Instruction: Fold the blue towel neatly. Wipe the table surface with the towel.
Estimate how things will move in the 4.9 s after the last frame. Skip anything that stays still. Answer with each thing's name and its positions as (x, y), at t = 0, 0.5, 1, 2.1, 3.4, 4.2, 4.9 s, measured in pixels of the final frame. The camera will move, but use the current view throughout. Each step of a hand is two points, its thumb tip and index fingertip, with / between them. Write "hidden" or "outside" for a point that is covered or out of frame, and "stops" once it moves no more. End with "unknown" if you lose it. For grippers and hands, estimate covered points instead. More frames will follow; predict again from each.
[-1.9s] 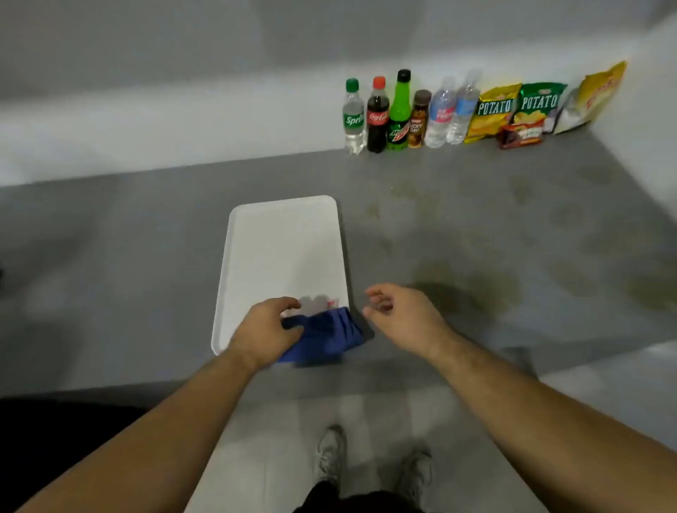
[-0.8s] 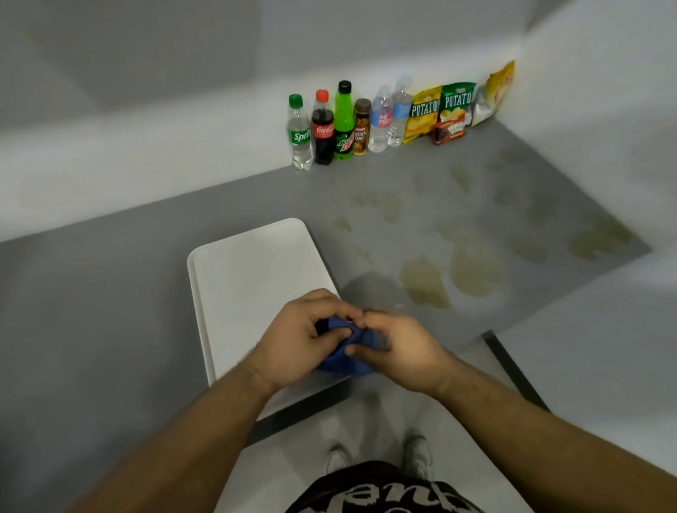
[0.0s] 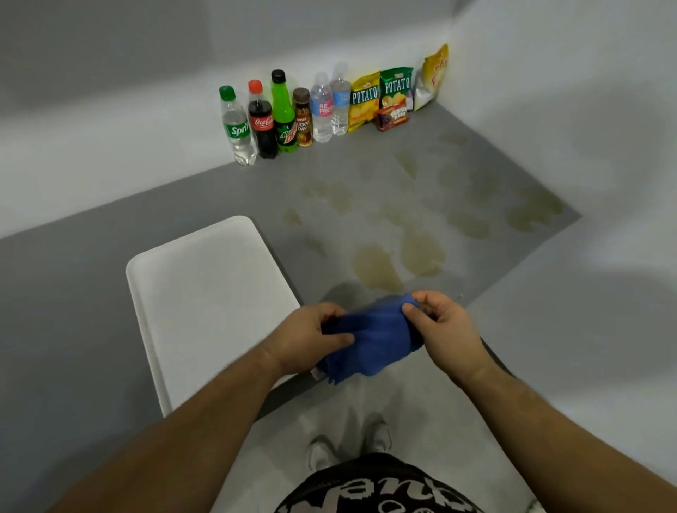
blue towel: (372, 338) (412, 334) (401, 329) (366, 315) (370, 302) (378, 294) (364, 275)
left hand: (349, 336)/(350, 327) (359, 331)/(365, 333) (375, 331)/(383, 305) (310, 307)/(304, 295) (306, 299)/(296, 286) (297, 280)/(287, 256) (295, 282)/(286, 259)
right hand: (405, 306)/(400, 307) (424, 301)/(422, 305) (383, 303)/(375, 307) (341, 319)/(342, 295) (338, 306)/(342, 274) (348, 297)/(352, 266) (333, 263)/(343, 239)

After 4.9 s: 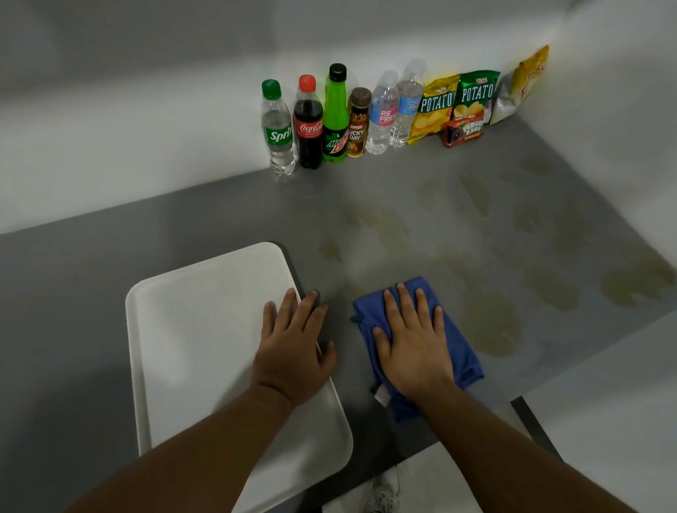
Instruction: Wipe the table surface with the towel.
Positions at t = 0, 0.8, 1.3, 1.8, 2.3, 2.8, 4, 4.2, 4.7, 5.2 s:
blue towel: (416, 345) (394, 348) (382, 336) (372, 317) (359, 292) (353, 274) (358, 252) (349, 237) (351, 222) (342, 217)
left hand: (328, 342)/(320, 307) (312, 302)/(301, 275) (308, 300)/(301, 277) (304, 299)/(299, 276) (289, 262)/(286, 241) stops
right hand: (379, 324)/(393, 290) (356, 343)/(357, 306) (345, 331)/(347, 295) (337, 311)/(340, 278) (324, 287)/(327, 256) (319, 268)/(324, 238) (328, 244)/(328, 220) (318, 224)/(324, 198) (320, 209)/(326, 186) (312, 205)/(317, 185)

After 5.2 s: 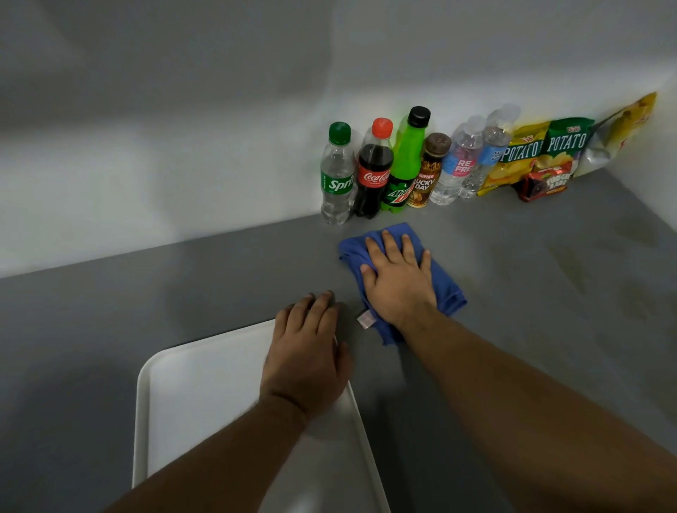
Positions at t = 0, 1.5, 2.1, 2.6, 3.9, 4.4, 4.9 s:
blue towel: (401, 280) (465, 333) (463, 396) (470, 465) outside outside outside
left hand: (340, 342)/(332, 308) (352, 351)/(336, 310) (384, 385)/(377, 349) (372, 388)/(373, 354) (450, 436)/(436, 389) (482, 458)/(471, 411) (492, 440)/(479, 391)
right hand: (367, 264)/(372, 238) (430, 318)/(436, 285) (427, 387)/(429, 344) (429, 450)/(434, 398) outside/(523, 450) outside/(537, 467) outside/(578, 463)

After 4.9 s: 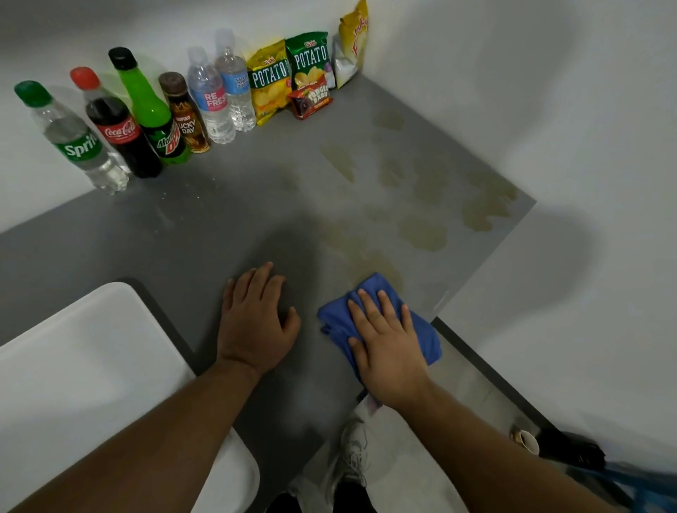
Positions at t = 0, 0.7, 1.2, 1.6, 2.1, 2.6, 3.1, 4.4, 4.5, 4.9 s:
blue towel: (379, 332) (394, 329) (397, 325) (428, 289) (412, 300) (406, 300) (397, 294) (350, 269) (358, 280) (328, 254)
left hand: (287, 311)/(276, 283) (287, 312)/(274, 280) (289, 311)/(275, 280) (291, 310)/(276, 279) (293, 307)/(276, 280) (291, 310)/(276, 280) (289, 310)/(275, 279) (285, 305)/(273, 270) (281, 301)/(272, 268) (254, 247)/(243, 222)
right hand: (352, 336)/(352, 300) (388, 346)/(385, 310) (394, 345)/(388, 310) (412, 300)/(415, 269) (381, 304)/(375, 272) (372, 295)/(367, 262) (358, 289)/(358, 254) (320, 274)/(313, 244) (332, 287)/(320, 258) (297, 255)/(293, 225)

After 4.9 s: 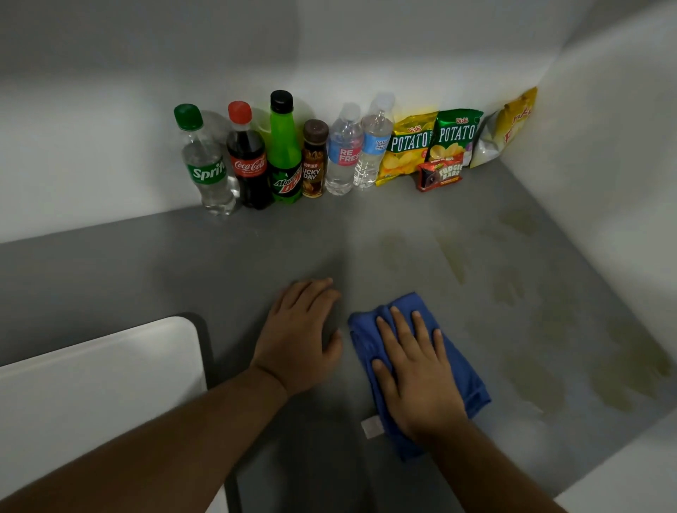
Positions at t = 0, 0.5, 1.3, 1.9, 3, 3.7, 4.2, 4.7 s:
blue towel: (417, 372) (407, 348) (419, 315) (414, 291) (388, 252) (387, 278) (397, 324) (393, 396)
left hand: (335, 331)/(332, 295) (321, 292)/(317, 262) (319, 292)/(316, 265) stops
right hand: (380, 359)/(385, 317) (373, 338)/(376, 300) (392, 302)/(392, 269) (382, 277)/(385, 247) (354, 239)/(362, 212) (359, 271)/(357, 242) (364, 314)/(367, 282) (359, 399)/(357, 352)

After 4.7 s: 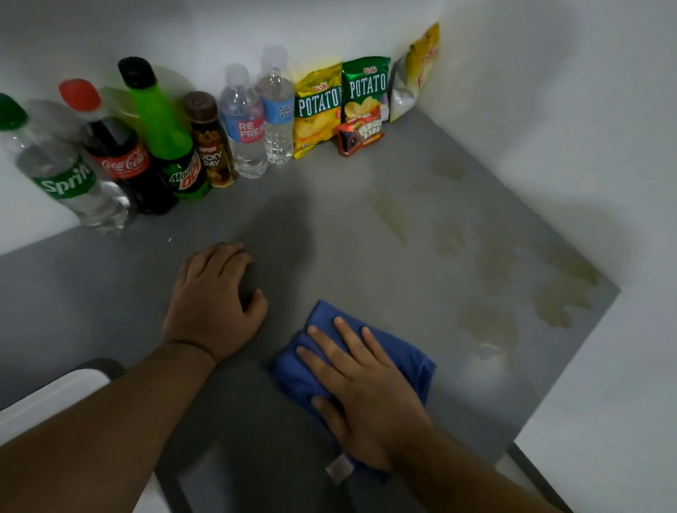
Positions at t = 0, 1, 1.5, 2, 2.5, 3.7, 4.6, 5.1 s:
blue towel: (354, 381) (440, 426) (480, 423) (491, 410) (505, 387) (502, 373) (480, 318) (472, 300)
left hand: (256, 294)/(244, 266) (284, 308)/(270, 283) (401, 353)/(398, 321) (404, 344)/(395, 311) (406, 344)/(396, 310) (404, 345)/(398, 311) (405, 344)/(397, 306) (406, 335)/(397, 305)
right hand: (320, 395)/(307, 346) (400, 428)/(398, 374) (437, 417)/(436, 366) (462, 414)/(458, 365) (472, 392)/(470, 345) (467, 375)/(457, 329) (442, 303)/(445, 266) (436, 287)/(435, 253)

